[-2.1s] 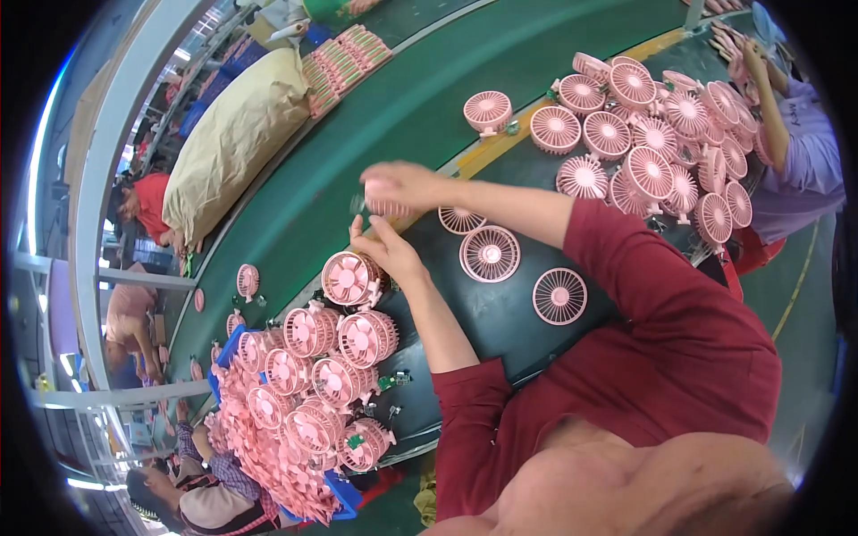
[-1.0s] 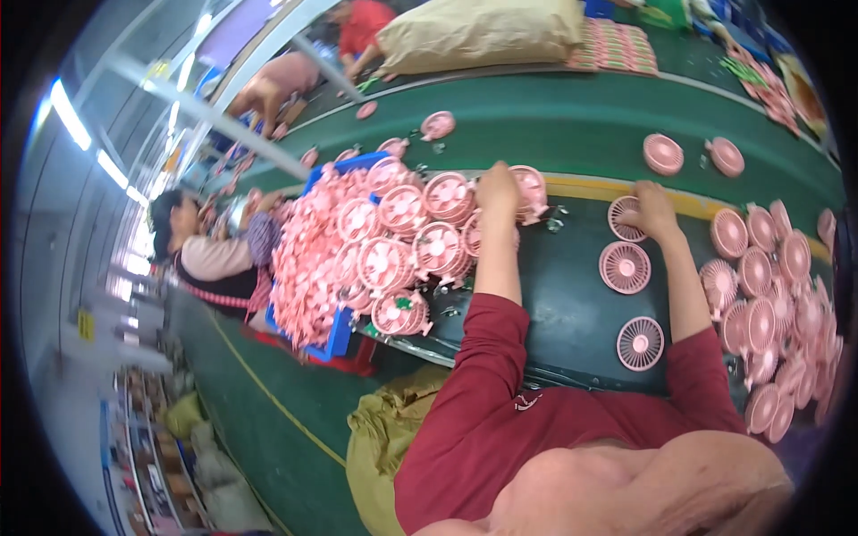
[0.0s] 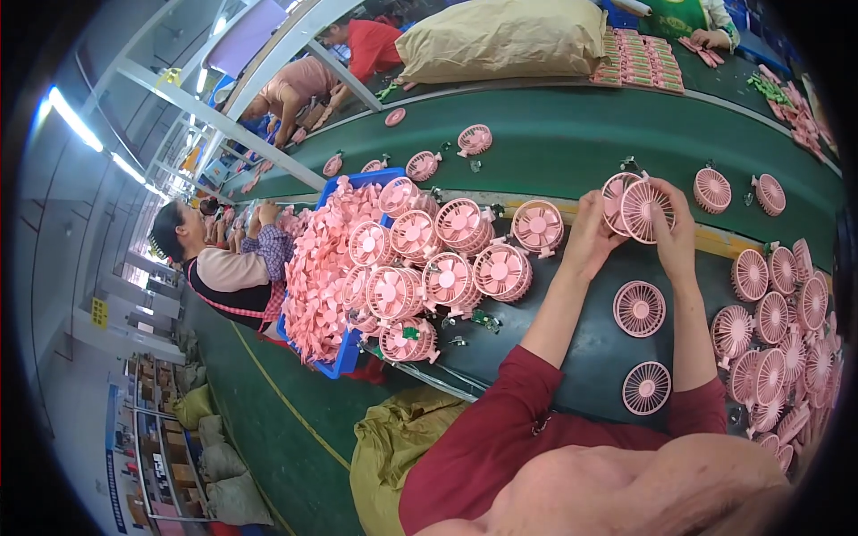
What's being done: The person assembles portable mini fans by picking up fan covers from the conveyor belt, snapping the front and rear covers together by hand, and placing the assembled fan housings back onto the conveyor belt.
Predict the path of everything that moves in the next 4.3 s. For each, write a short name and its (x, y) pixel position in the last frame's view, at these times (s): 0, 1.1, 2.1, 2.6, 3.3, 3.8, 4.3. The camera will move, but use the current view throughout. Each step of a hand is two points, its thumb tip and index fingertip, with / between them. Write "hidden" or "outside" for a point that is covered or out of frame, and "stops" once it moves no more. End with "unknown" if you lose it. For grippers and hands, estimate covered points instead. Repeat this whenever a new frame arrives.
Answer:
pink fan housing with blades: (625, 204) (610, 224) (680, 189) (718, 198) stops
pink round fan grille: (648, 212) (620, 226) (683, 187) (718, 197) stops
pink fan housing with blades: (475, 139) (475, 139) (475, 139) (532, 138) (616, 170) (637, 239) (631, 237)
pink round fan grille: (639, 308) (639, 308) (639, 308) (632, 311) (679, 235) (658, 226) (634, 237)
left hand: (594, 195)/(605, 186) (599, 214)/(602, 200) (595, 177)/(576, 154) (549, 147)/(535, 142) (596, 156)/(590, 154) (612, 205)/(637, 202) (606, 206)/(621, 198)
right hand: (654, 206)/(651, 182) (630, 224)/(622, 190) (659, 228)/(673, 194) (622, 342)/(622, 292) (664, 244)/(664, 212) (649, 228)/(677, 181) (617, 262)/(634, 200)

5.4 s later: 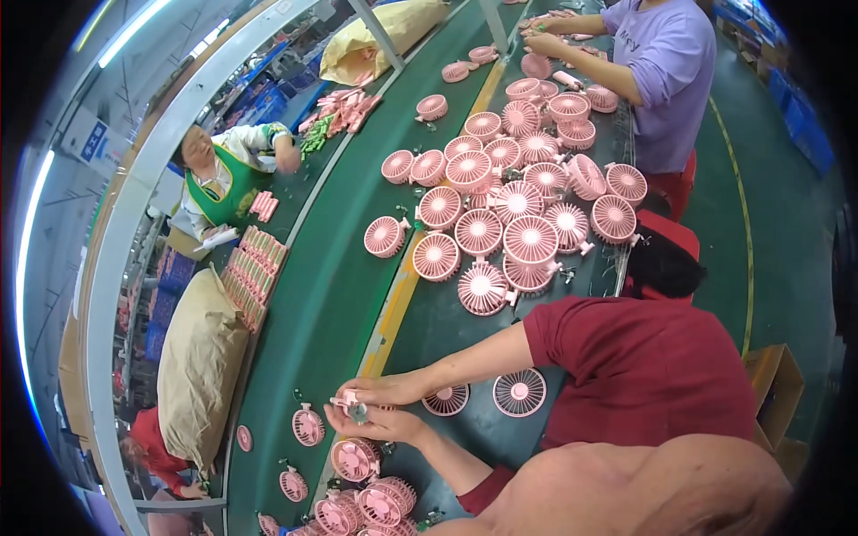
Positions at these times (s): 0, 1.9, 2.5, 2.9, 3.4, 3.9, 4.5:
pink fan housing with blades: (351, 406) (340, 261) stops
pink round fan grille: (351, 401) (339, 260) stops
pink fan housing with blades: (308, 426) (325, 377) (325, 368) (342, 379) (356, 392) (353, 396) (363, 422)
pink round fan grille: (445, 394) (437, 387) (424, 388) (379, 326) (346, 381) (352, 389) (363, 422)
left hand: (347, 409)/(324, 408) (326, 389)/(324, 389) (308, 379)/(306, 377) (330, 386)/(320, 379) (360, 392)/(351, 387) (358, 396)/(353, 383) (348, 415)/(356, 386)
right hand: (352, 404)/(337, 401) (460, 404)/(424, 393) (451, 409)/(410, 393) (387, 336)/(367, 312) (367, 374)/(338, 353) (358, 363)/(344, 347) (402, 422)/(354, 406)

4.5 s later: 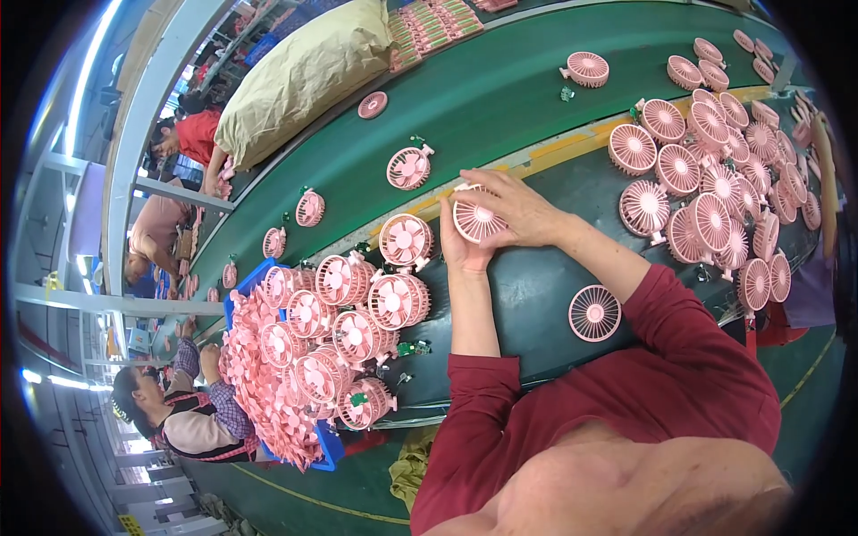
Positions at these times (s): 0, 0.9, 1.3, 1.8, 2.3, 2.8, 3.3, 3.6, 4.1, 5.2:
pink fan housing with blades: (476, 214) (502, 130) (504, 106) stops
pink round fan grille: (480, 214) (503, 128) (504, 104) stops
pink fan housing with blades: (409, 167) (409, 167) (451, 151) (428, 196) (403, 192) (407, 192) (422, 192) (425, 201) (427, 182) (649, 92)
pink round fan grille: (373, 105) (373, 105) (373, 105) (373, 105) (397, 86) (412, 110) (427, 179) (431, 194) (437, 175) (653, 91)
pink fan housing with blades: (310, 208) (310, 208) (310, 208) (310, 208) (310, 208) (310, 208) (310, 208) (310, 208) (310, 208) (412, 139)
left hand: (438, 198)/(468, 179) (461, 141)/(427, 135) (450, 151)/(436, 147) (435, 172)/(444, 157) (421, 186)/(432, 157) (422, 183)/(434, 159) (419, 175)/(438, 149) (426, 165)/(445, 146) (447, 167)/(433, 155) (415, 134)/(386, 132)
right hand: (482, 245)/(458, 194) (515, 126)/(522, 94) (511, 167)/(506, 155) (479, 130)/(475, 115) (425, 102)/(419, 82) (435, 106)/(434, 98) (457, 130)/(453, 131) (459, 175)/(442, 147) (462, 151)/(444, 148) (549, 258)/(528, 221)

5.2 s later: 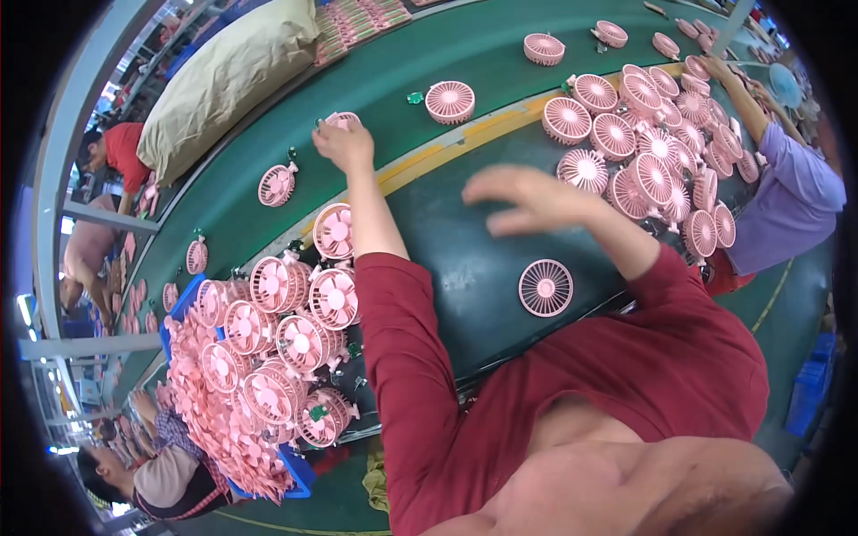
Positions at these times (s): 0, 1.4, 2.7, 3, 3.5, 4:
pink fan housing with blades: (342, 127) (433, 161) (476, 121) (463, 123) (482, 74) (492, 66)
pink round fan grille: (546, 287) (438, 157) (509, 109) (489, 114) (483, 71) (494, 63)
left hand: (343, 123)/(313, 124) (358, 168)/(381, 155) (364, 167)/(350, 157) (362, 164)/(347, 159) (396, 172)/(371, 160) (398, 168)/(381, 152)
right hand: (496, 231)/(471, 196) (393, 198)/(381, 153) (394, 173)/(375, 147) (389, 170)/(375, 149) (419, 143)/(427, 99) (420, 144)/(420, 119)

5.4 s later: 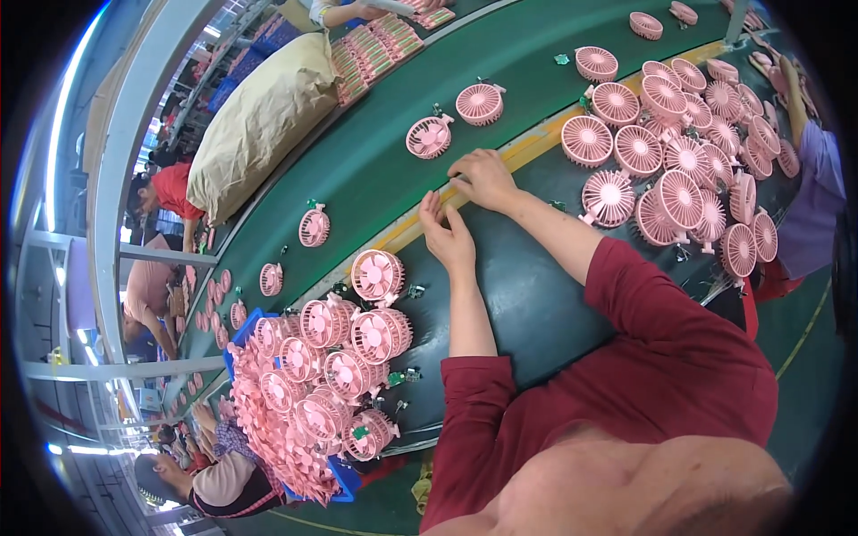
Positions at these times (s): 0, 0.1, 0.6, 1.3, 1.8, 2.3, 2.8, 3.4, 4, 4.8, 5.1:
pink fan housing with blades: (429, 137) (429, 137) (429, 137) (464, 103) (332, 183) (342, 188) (339, 193) (359, 268) (352, 274) stops
pink fan housing with blades: (314, 226) (314, 226) (314, 226) (314, 226) (314, 226) (378, 180) (364, 189) (370, 272) (362, 280) stops
left hand: (446, 206)/(427, 193) (447, 205)/(427, 192) (445, 179)/(421, 166) (447, 126)/(421, 100) (336, 181)/(306, 179) (348, 190)/(319, 180) (359, 199)/(317, 179) (387, 273)/(338, 243) (433, 245)/(394, 222) (488, 206)/(478, 199) (489, 202)/(480, 198)
right hand: (453, 182)/(454, 176) (453, 182)/(453, 176) (456, 182)/(460, 174) (445, 189)/(448, 181) (445, 188)/(447, 185) (444, 191)/(446, 188) (457, 175)/(455, 172) (457, 175)/(454, 170) (458, 174)/(455, 168) (465, 169)/(460, 162) (465, 162)/(463, 156)

